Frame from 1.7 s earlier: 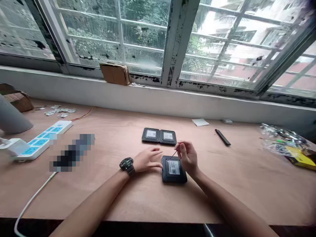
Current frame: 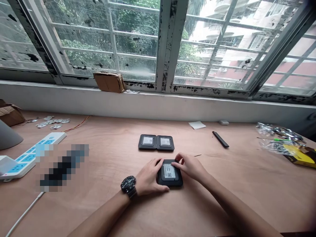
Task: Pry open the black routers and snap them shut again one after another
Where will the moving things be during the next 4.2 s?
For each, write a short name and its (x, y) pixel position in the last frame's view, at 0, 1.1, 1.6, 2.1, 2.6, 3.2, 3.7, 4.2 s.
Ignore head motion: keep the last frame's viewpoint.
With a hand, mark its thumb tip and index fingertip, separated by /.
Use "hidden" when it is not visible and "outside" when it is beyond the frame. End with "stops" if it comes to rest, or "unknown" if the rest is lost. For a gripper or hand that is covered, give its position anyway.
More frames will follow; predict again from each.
black router: (170, 175) (171, 179) (171, 178) (144, 181) (149, 177) (153, 175) stops
black router cover: (170, 172) (171, 177) (171, 175) (176, 163) (182, 176) (177, 173) (177, 173) (199, 174)
left hand: (169, 192)/(167, 159) (168, 193)/(167, 155) (169, 195)/(166, 153) (145, 203)/(134, 170) (150, 191)/(145, 165) (138, 202)/(138, 172) (139, 192)/(140, 162) (157, 184)/(159, 162)
right hand: (173, 163)/(177, 162) (165, 166)/(175, 164) (167, 168)/(174, 164) (176, 161)/(176, 159) (193, 168)/(189, 172) (194, 181)/(189, 163) (188, 189)/(182, 158) (201, 165)/(189, 150)

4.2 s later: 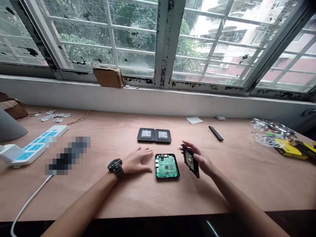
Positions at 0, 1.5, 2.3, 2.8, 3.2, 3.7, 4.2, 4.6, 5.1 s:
black router cover: (191, 161) (163, 168) (164, 161) (164, 161) (165, 162) (168, 160) (169, 160) (168, 160) (164, 161)
left hand: (153, 171)/(156, 152) (148, 159)/(150, 150) (147, 158)/(150, 150) unknown
right hand: (193, 153)/(183, 141) (162, 186)/(151, 158) (157, 175)/(155, 151) (159, 173)/(156, 152) (160, 177)/(155, 152) (176, 178)/(177, 148) (172, 176)/(171, 151) (173, 175)/(170, 151) (181, 149)/(178, 146)

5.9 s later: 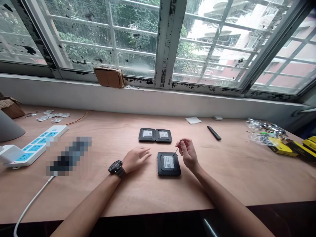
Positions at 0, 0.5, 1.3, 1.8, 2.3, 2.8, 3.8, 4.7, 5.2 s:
black router: (169, 165) (169, 165) (169, 165) (170, 165) (169, 159) (137, 152) (145, 134) stops
black router cover: (169, 163) (169, 163) (169, 163) (170, 163) (169, 158) (137, 151) (145, 133) stops
black router: (164, 136) (164, 136) (164, 136) (164, 136) (164, 136) (164, 136) (170, 163) (170, 164) (172, 162)
black router cover: (164, 134) (164, 134) (164, 134) (164, 134) (164, 134) (164, 134) (170, 161) (171, 162) (172, 160)
black router: (147, 134) (147, 134) (147, 134) (147, 134) (147, 134) (147, 134) (159, 135) (163, 136) (163, 136)
small red-handled screwdriver: (177, 149) (176, 146) (163, 148) (186, 137) (184, 146) (187, 146) (191, 147) (185, 146) (181, 145)
left hand: (150, 154)/(152, 150) (149, 153)/(151, 151) (146, 152)/(148, 149) (153, 163)/(165, 155) (178, 175)/(176, 158) (140, 164)/(144, 152) (151, 144)/(153, 136) (168, 162)/(164, 146) (165, 161)/(163, 149)
right hand: (182, 143)/(180, 142) (177, 140)/(180, 141) (166, 142)/(161, 143) (181, 138)/(185, 138) (177, 146)/(178, 146) (177, 146)/(175, 142) (172, 188)/(169, 168) (183, 140)/(181, 139) (186, 140)/(183, 139)

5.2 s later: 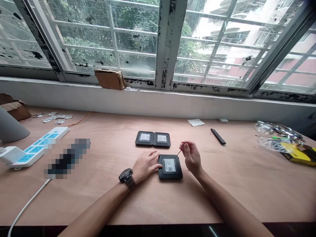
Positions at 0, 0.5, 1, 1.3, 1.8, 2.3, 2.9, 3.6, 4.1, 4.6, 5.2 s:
black router: (170, 167) (170, 168) (171, 168) (171, 168) (171, 168) (171, 168) (170, 168) (168, 169) (168, 169) (161, 171) (147, 172)
black router cover: (170, 165) (170, 166) (171, 166) (170, 166) (170, 166) (170, 166) (169, 166) (168, 167) (168, 167) (171, 163) (175, 171)
small red-handled screwdriver: (180, 151) (178, 152) (178, 150) (164, 152) (164, 150) (186, 154) (195, 159) stops
left hand: (163, 166)/(162, 153) (163, 167)/(162, 155) (164, 177)/(162, 155) (153, 162)/(154, 154) (152, 160)/(153, 153) (164, 187)/(164, 153) (166, 184)/(164, 151) (165, 186)/(161, 150) (166, 187)/(162, 150) (162, 187)/(154, 154) (144, 184)/(141, 162)
right hand: (186, 145)/(182, 144) (181, 147)/(177, 147) (182, 143)/(179, 145) (166, 145)/(164, 148) (168, 144)/(162, 138) (184, 154)/(181, 155) (170, 159)/(175, 157) (163, 159)/(172, 157) (162, 159)/(171, 158) (170, 160)/(178, 155) (185, 170)/(183, 172)

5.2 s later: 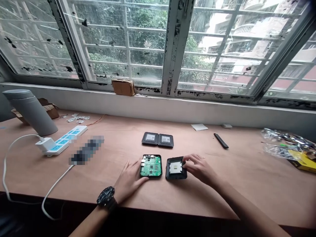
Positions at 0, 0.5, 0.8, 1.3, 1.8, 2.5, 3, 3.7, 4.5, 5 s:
black router: (151, 166) (153, 165) (153, 165) (153, 165) (153, 165) (164, 168) (164, 168) (168, 166) stops
black router cover: (176, 168) (176, 168) (176, 168) (200, 172) (168, 165) (164, 166) (164, 167) (168, 164) stops
small red-handled screwdriver: (195, 157) (195, 157) (195, 157) (195, 157) (195, 157) (195, 157) (195, 157) (195, 157) (195, 157) (185, 154)
left hand: (148, 176)/(146, 157) (141, 182)/(142, 161) (141, 175)/(144, 152) (157, 175)/(161, 151) (150, 152)/(152, 149) (150, 152)/(153, 150) (151, 152)/(152, 151) (163, 180)/(168, 173) (158, 177)/(168, 175) (160, 181)/(161, 159)
right hand: (185, 166)/(183, 169) (188, 174)/(184, 163) (183, 184)/(180, 155) (198, 167)/(196, 147) (160, 175)/(157, 151) (157, 180)/(156, 155) (157, 180)/(156, 156) (172, 185)/(173, 156) (174, 175)/(171, 158) (191, 155)/(189, 153)

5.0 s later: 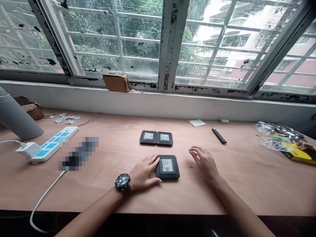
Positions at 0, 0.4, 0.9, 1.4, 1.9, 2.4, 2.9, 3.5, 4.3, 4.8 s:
black router: (149, 138) (149, 138) (149, 138) (149, 138) (149, 138) (149, 138) (149, 138) (149, 138) (151, 137) (164, 136)
black router cover: (149, 136) (149, 136) (149, 136) (149, 136) (149, 136) (149, 136) (149, 136) (149, 136) (151, 136) (164, 135)
black router: (168, 167) (169, 168) (169, 168) (168, 168) (168, 168) (168, 168) (168, 168) (150, 162) (135, 136) (149, 134)
black router cover: (168, 165) (169, 166) (168, 166) (167, 167) (167, 167) (167, 167) (169, 166) (151, 161) (135, 135) (149, 134)
black router: (165, 138) (165, 138) (165, 138) (165, 138) (165, 138) (165, 138) (165, 138) (165, 138) (170, 155) (170, 161)
small red-handled screwdriver: (185, 153) (179, 151) (176, 153) (168, 151) (163, 152) (166, 150) (190, 146) (191, 148) (191, 152) (191, 152)
left hand: (161, 182)/(161, 159) (162, 181)/(161, 157) (162, 184)/(161, 158) (153, 169)/(153, 157) (150, 165)/(152, 158) (150, 164)/(152, 156) (155, 180)/(166, 167) (160, 174)/(161, 158) (142, 143)/(143, 134) (156, 141)/(158, 134)
right hand: (192, 153)/(189, 151) (183, 145)/(179, 142) (176, 149)/(179, 147) (175, 142)/(171, 144) (168, 143)/(164, 146) (169, 143)/(169, 144) (185, 146)/(187, 146) (183, 150)/(182, 144) (173, 174)/(170, 159) (174, 183)/(169, 166)

